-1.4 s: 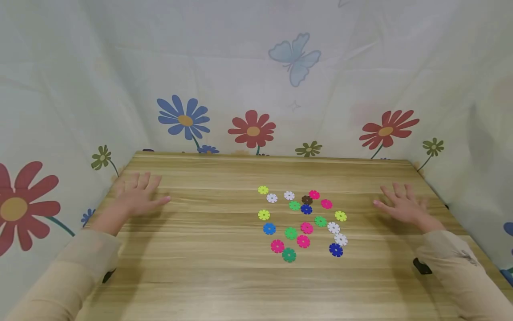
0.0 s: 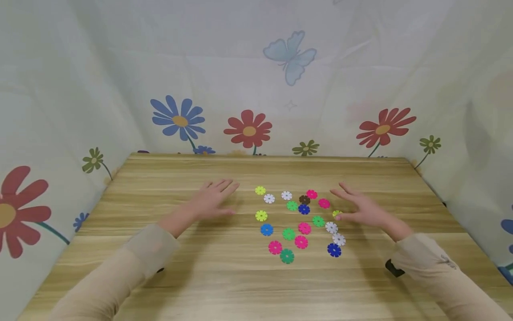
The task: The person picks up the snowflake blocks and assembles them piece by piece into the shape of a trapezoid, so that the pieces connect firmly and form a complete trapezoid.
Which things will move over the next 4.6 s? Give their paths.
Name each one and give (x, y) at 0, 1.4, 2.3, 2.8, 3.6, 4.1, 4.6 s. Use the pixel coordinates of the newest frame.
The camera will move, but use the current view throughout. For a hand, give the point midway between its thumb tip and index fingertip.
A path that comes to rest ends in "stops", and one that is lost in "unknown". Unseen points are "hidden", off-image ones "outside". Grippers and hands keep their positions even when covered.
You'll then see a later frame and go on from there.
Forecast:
yellow snowflake block: (261, 216) (262, 216) (261, 212) (258, 204) (270, 211) (273, 215) (273, 214)
white snowflake block: (332, 227) (331, 226) (333, 222) (319, 207) (291, 212) (284, 214) (283, 214)
left hand: (233, 197) (255, 215) (254, 211) (253, 201) (263, 210) (266, 213) (267, 213)
right hand: (325, 203) (322, 225) (325, 220) (311, 203) (284, 207) (278, 209) (277, 209)

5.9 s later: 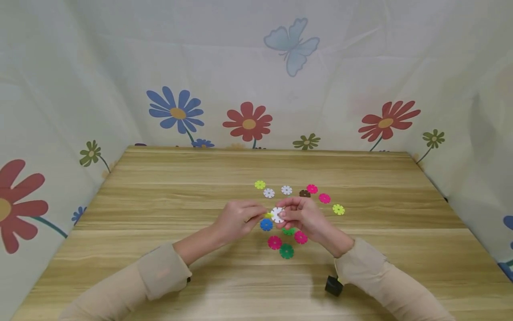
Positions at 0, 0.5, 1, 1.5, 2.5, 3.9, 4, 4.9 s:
yellow snowflake block: (269, 215) (269, 210) (267, 204) (266, 208) (262, 216) (254, 216) (254, 216) (261, 216)
white snowflake block: (277, 215) (279, 209) (280, 202) (276, 207) (272, 216) (266, 217) (266, 217) (272, 217)
pink snowflake block: (301, 237) (301, 237) (301, 237) (301, 237) (301, 237) (302, 237) (303, 236) (291, 213)
left hand: (261, 213) (262, 209) (260, 202) (260, 207) (268, 215) (261, 217) (262, 217) (268, 217)
right hand: (272, 208) (274, 203) (275, 196) (270, 202) (268, 209) (295, 235) (295, 235) (286, 211)

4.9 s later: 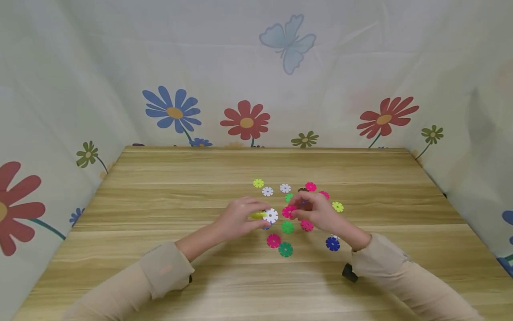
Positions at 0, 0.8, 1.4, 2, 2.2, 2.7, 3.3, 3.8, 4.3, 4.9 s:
yellow snowflake block: (259, 215) (258, 214) (254, 211) (244, 209) (242, 209) (242, 209) (241, 211) (242, 212) (246, 213) hidden
white snowflake block: (271, 216) (271, 215) (265, 211) (254, 209) (253, 209) (252, 209) (251, 211) (253, 212) (256, 214) (259, 215)
pink snowflake block: (289, 211) (282, 213) (275, 210) (265, 208) (263, 208) (263, 209) (262, 211) (263, 212) (268, 214) (270, 216)
light green snowflake block: (288, 227) (288, 227) (288, 227) (288, 227) (288, 227) (287, 227) (288, 225) (290, 215) (286, 213) (283, 216)
left hand: (266, 216) (267, 215) (267, 211) (258, 207) (256, 207) (255, 209) (255, 210) (255, 211) (259, 213) (261, 215)
right hand: (285, 209) (278, 212) (271, 209) (277, 216) (280, 220) (280, 224) (281, 224) (285, 211) (281, 208) (279, 211)

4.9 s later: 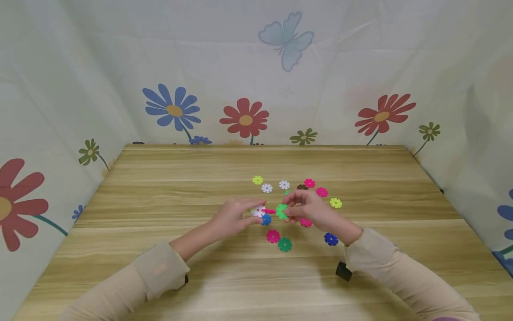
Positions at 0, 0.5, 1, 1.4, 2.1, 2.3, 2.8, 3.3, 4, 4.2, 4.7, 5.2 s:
pink snowflake block: (269, 211) (271, 213) (268, 212) (271, 214) (264, 213) (260, 213) (250, 209) (240, 207) (239, 208) (239, 208) (240, 210) (245, 212)
light green snowflake block: (282, 211) (282, 213) (281, 213) (282, 215) (275, 213) (271, 214) (261, 210) (251, 207) (250, 209) (250, 209) (252, 210) (255, 213)
light blue snowflake block: (265, 220) (265, 220) (265, 220) (265, 220) (265, 220) (265, 220) (265, 220) (265, 220) (265, 219) (266, 219) (269, 220) (274, 211)
left hand: (260, 211) (262, 212) (263, 210) (264, 213) (263, 213) (264, 215) (254, 210) (245, 208) (243, 209) (244, 209) (244, 210) (248, 213)
right hand: (278, 207) (277, 208) (276, 207) (277, 209) (271, 208) (267, 209) (267, 205) (262, 212) (260, 217) (261, 218) (265, 217) (268, 207)

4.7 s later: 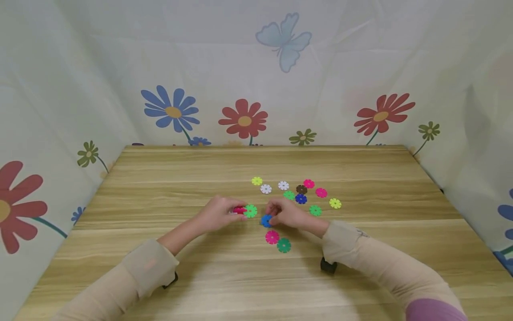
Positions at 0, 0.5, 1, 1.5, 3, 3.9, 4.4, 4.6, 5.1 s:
pink snowflake block: (239, 210) (244, 212) (247, 214) (249, 214) (252, 224) (245, 225) stops
light green snowflake block: (250, 211) (254, 213) (258, 215) (260, 216) (261, 213) (255, 214) stops
light blue snowflake block: (267, 221) (272, 212) (272, 212) (271, 213) (266, 208) (259, 208) stops
left hand: (243, 211) (247, 213) (250, 215) (253, 217) (261, 212) (256, 208) stops
right hand: (263, 217) (267, 208) (270, 210) (269, 211) (264, 202) (304, 205) (320, 219) (324, 222) (327, 227)

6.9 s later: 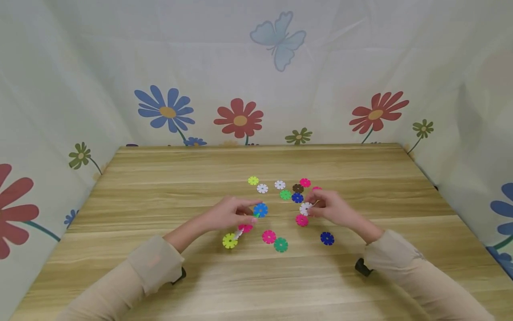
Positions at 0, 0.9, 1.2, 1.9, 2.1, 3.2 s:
yellow snowflake block: (230, 241) (232, 234) (233, 234) (227, 235) (229, 237) (223, 231)
white snowflake block: (239, 233) (240, 226) (241, 225) (236, 227) (238, 228) (231, 224)
light blue snowflake block: (261, 210) (264, 205) (264, 205) (262, 207) (263, 206) (254, 201)
white snowflake block: (305, 209) (280, 204) (276, 203) (271, 207) (270, 204) (264, 199)
left hand: (256, 210) (256, 203) (256, 202) (255, 204) (256, 203) (254, 199)
right hand: (300, 207) (275, 203) (272, 203) (267, 207) (267, 205) (295, 217)

